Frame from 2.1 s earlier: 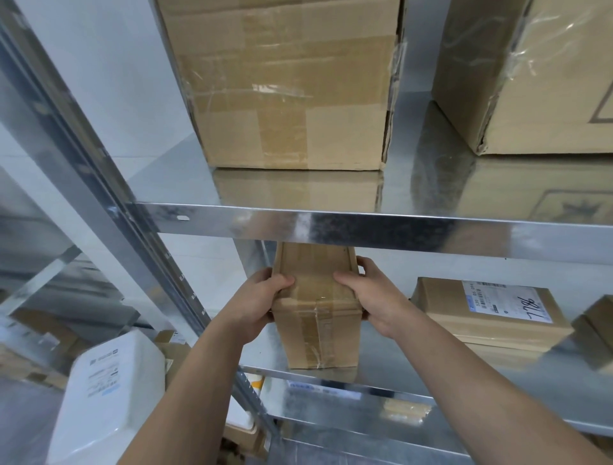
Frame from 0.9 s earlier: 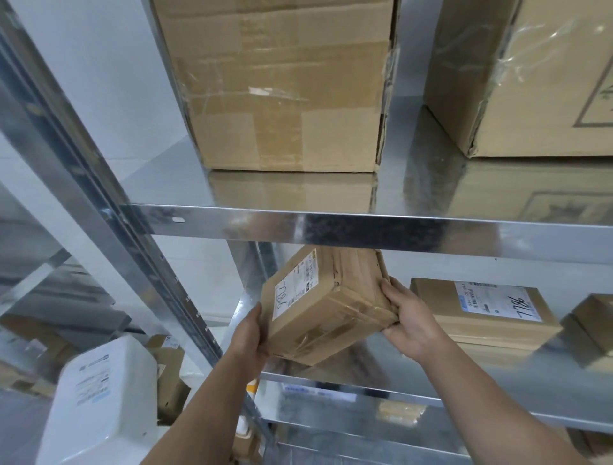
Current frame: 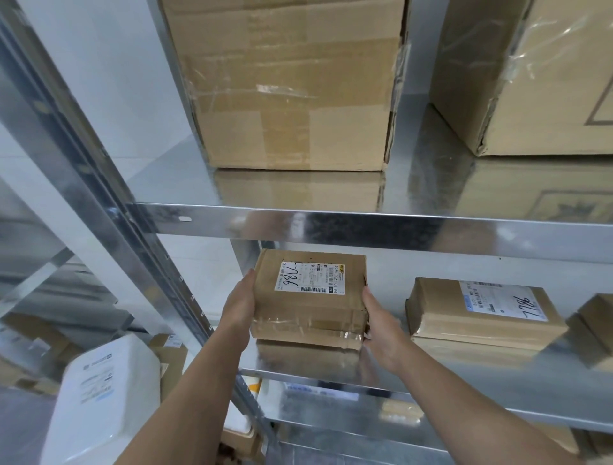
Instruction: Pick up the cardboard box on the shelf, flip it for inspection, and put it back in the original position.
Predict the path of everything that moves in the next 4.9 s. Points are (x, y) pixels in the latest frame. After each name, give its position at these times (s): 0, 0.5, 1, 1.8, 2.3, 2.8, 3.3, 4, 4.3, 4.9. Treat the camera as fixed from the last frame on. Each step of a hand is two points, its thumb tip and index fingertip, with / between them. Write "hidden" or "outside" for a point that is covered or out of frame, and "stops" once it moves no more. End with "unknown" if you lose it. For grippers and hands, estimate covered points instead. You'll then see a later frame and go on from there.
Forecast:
long cardboard box with white label and blue shield logo: (485, 313) (485, 313) (485, 313) (485, 313) (493, 313) (489, 314) (500, 314) (500, 306) (501, 297) (504, 306)
left hand: (249, 270)/(265, 281) (250, 272)/(268, 284) (254, 253)/(257, 261) (424, 253)/(409, 251) (434, 276)/(422, 290) (421, 273)/(411, 294) (424, 269)/(446, 296) (420, 269)/(442, 294) (422, 260)/(439, 282) (424, 276)/(425, 288)
right hand: (364, 291)/(343, 300) (358, 295)/(337, 299) (367, 287)/(349, 293) (553, 260)/(532, 262) (570, 295)/(543, 303) (561, 300)/(531, 314) (566, 285)/(543, 311) (573, 275)/(556, 301) (583, 265)/(561, 297) (595, 291)/(560, 305)

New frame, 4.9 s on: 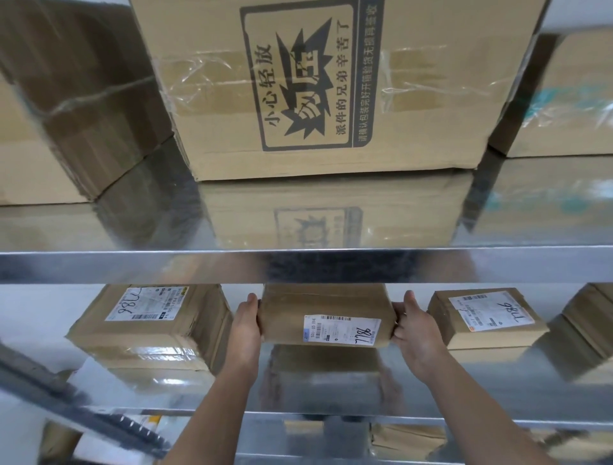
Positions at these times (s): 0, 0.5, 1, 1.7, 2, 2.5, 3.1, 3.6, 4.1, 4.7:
long cardboard box with white label and blue shield logo: (327, 314) (325, 316) (326, 314) (326, 310) (325, 312) (328, 324) (328, 323) (331, 330) (331, 340) (338, 335)
left hand: (253, 292)/(269, 302) (252, 300)/(269, 311) (251, 295)/(267, 308) (252, 286)/(271, 296) (251, 298)/(261, 309) (256, 317)/(272, 322) (251, 311)/(260, 308) (265, 312)/(279, 296) (297, 322)/(319, 325) (306, 313)/(315, 314)
right hand: (406, 292)/(378, 308) (401, 295)/(376, 312) (403, 290)/(377, 313) (406, 283)/(381, 294) (409, 287)/(384, 296) (408, 301)/(385, 309) (391, 320)/(385, 323) (385, 341)/(382, 321) (359, 332)/(332, 360) (348, 332)/(329, 349)

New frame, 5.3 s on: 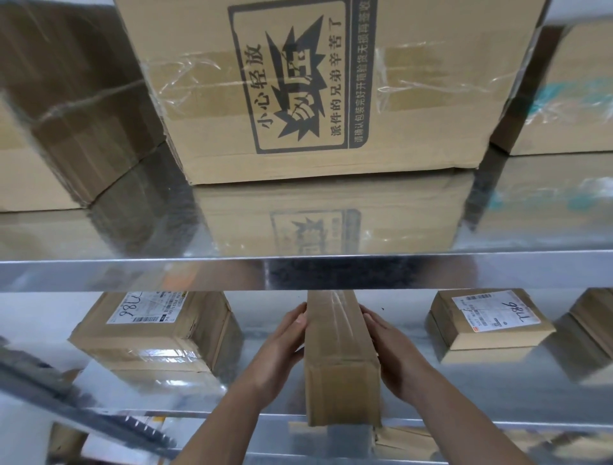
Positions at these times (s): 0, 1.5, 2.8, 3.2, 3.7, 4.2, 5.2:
long cardboard box with white label and blue shield logo: (341, 355) (329, 353) (344, 335) (340, 330) (332, 335) stops
left hand: (311, 314)/(320, 308) (288, 310)/(305, 316) (300, 329)/(303, 319) (281, 335)/(289, 341) (276, 325)/(279, 323) (289, 324)/(282, 328) (286, 329)/(280, 329)
right hand: (359, 312)/(345, 312) (372, 300)/(350, 309) (373, 302)/(357, 299) (397, 312)/(377, 310) (397, 333)/(381, 335) (373, 329)/(378, 336) (373, 324)/(377, 329)

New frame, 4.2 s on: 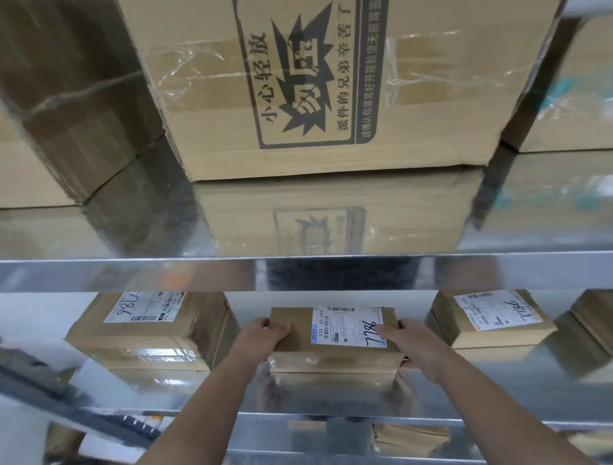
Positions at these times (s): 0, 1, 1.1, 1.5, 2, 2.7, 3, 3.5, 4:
left hand: (290, 323)/(283, 327) (286, 327)/(280, 328) (284, 320)/(276, 317) (278, 294)/(266, 300) (285, 316)/(276, 318) (288, 324)/(284, 334) (288, 325)/(283, 334) (287, 321)/(285, 330) (263, 307)/(266, 287)
right hand: (374, 328)/(379, 334) (375, 322)/(378, 328) (379, 309)/(378, 322) (381, 298)/(385, 311) (371, 319)/(387, 323) (371, 327)/(376, 334) (372, 327)/(378, 332) (376, 328)/(380, 334) (381, 331)/(376, 332)

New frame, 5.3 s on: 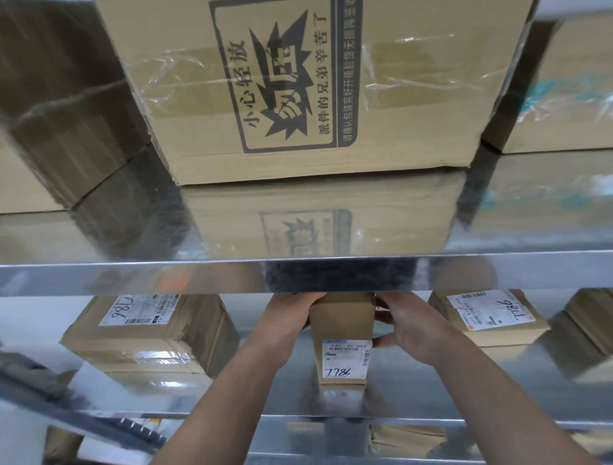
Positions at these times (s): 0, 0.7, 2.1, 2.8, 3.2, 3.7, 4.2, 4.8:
long cardboard box with white label and blue shield logo: (343, 336) (345, 339) (340, 330) (338, 345) (339, 345) (338, 343) (329, 342) (330, 347)
left hand: (337, 279)/(334, 280) (333, 288)/(330, 290) (281, 325)/(282, 325) (294, 326)/(285, 335) (291, 328)/(283, 336) (291, 330)/(282, 337) (273, 309)/(270, 321) (282, 333)/(280, 331)
right hand: (357, 282)/(350, 289) (347, 286)/(341, 286) (406, 295)/(399, 306) (374, 329)/(379, 336) (373, 333)/(378, 339) (375, 332)/(383, 336) (382, 310)/(384, 324) (363, 333)/(378, 332)

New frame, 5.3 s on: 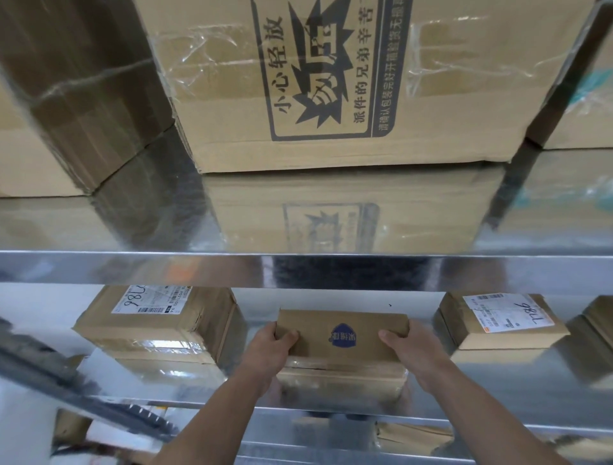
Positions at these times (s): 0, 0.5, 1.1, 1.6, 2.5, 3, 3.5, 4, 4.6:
long cardboard box with white label and blue shield logo: (343, 342) (342, 342) (330, 330) (350, 335) (357, 335) (359, 345) (353, 339) (343, 327) (342, 322)
left hand: (293, 332)/(294, 330) (285, 326)/(290, 327) (277, 295)/(286, 286) (332, 288)/(334, 281) (312, 287)/(322, 298) (320, 338)/(324, 352) (282, 319)/(293, 341) (274, 303)/(286, 312) (281, 310)/(306, 312)
right hand: (379, 330)/(388, 325) (382, 333)/(390, 330) (365, 319)/(371, 298) (357, 280)/(353, 274) (367, 287)/(360, 278) (388, 283)/(374, 279) (418, 302)/(406, 292) (411, 307)/(389, 329) (407, 302)/(384, 311)

